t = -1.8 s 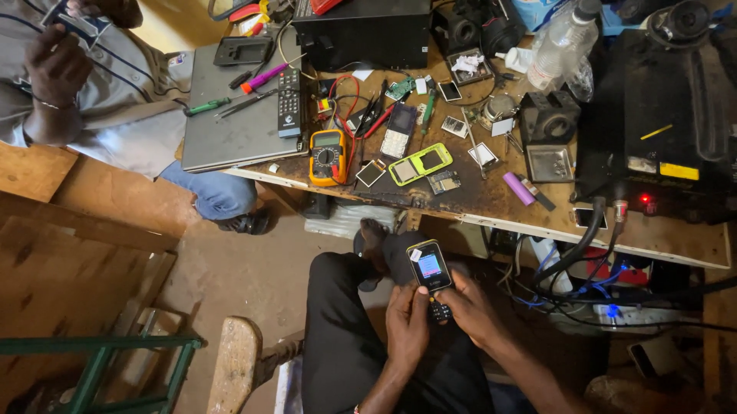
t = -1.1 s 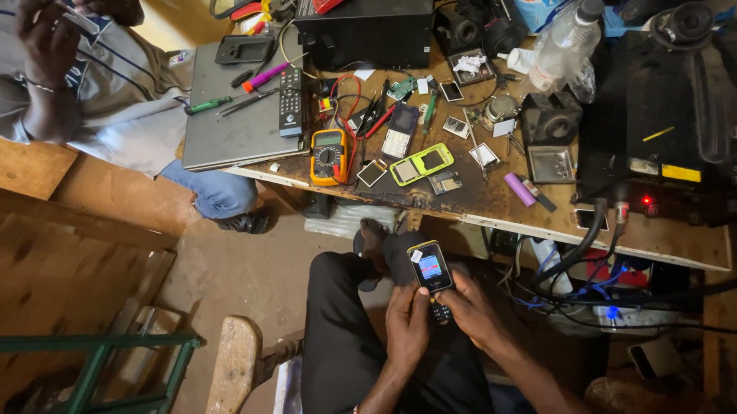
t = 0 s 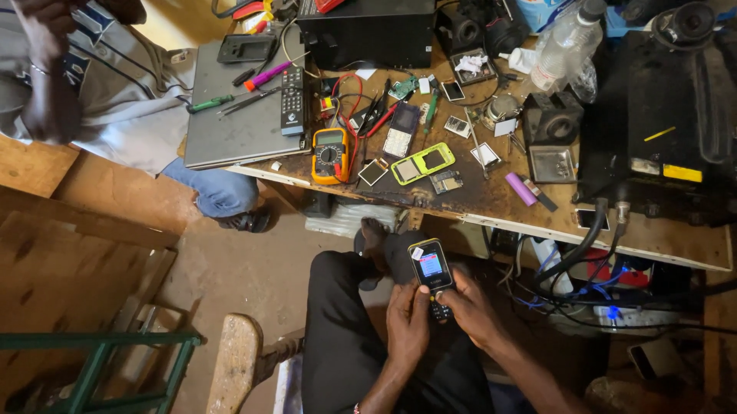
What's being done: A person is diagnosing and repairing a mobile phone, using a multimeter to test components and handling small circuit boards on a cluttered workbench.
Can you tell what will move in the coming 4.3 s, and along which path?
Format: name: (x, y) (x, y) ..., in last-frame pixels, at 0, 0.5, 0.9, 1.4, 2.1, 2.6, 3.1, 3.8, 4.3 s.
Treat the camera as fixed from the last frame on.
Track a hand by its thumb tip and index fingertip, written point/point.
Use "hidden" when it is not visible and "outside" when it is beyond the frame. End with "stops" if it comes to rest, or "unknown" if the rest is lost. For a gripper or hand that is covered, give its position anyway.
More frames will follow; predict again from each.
left hand: (423, 290)/(430, 277) (424, 289)/(431, 281) (423, 290)/(431, 280) (419, 288)/(428, 296) (423, 292)/(431, 277) stops

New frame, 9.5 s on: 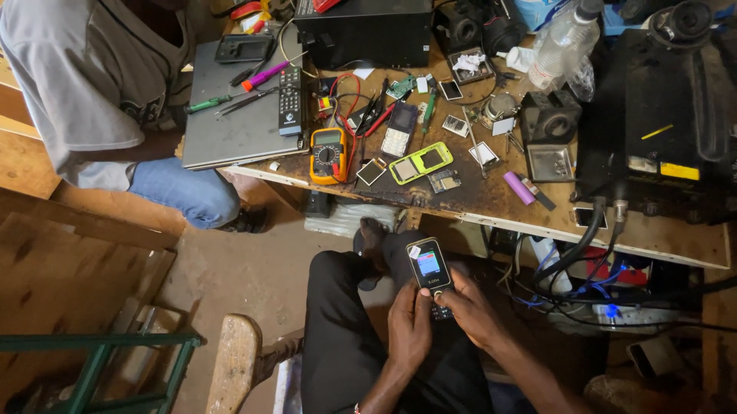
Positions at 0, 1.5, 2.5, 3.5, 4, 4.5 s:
left hand: (424, 290)/(431, 278) (426, 290)/(433, 279) (425, 291)/(432, 277) (423, 293)/(416, 274) (424, 292)/(422, 273) (422, 297)/(423, 274)
right hand: (432, 294)/(421, 273) (431, 294)/(422, 270) (433, 295)/(424, 276) (431, 315)/(419, 275) (433, 297)/(423, 272) (432, 299)/(419, 279)

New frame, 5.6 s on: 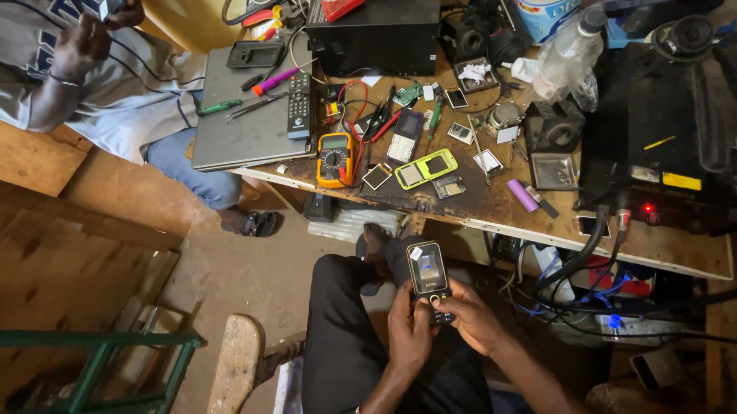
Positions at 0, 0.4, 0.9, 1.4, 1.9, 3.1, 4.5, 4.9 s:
right hand: (434, 302)/(422, 281) (430, 328)/(418, 281) (433, 321)/(421, 285) (442, 324)/(418, 277) (437, 322)/(416, 279) (434, 312)/(414, 285) (431, 302)/(422, 289) (435, 304)/(419, 290)

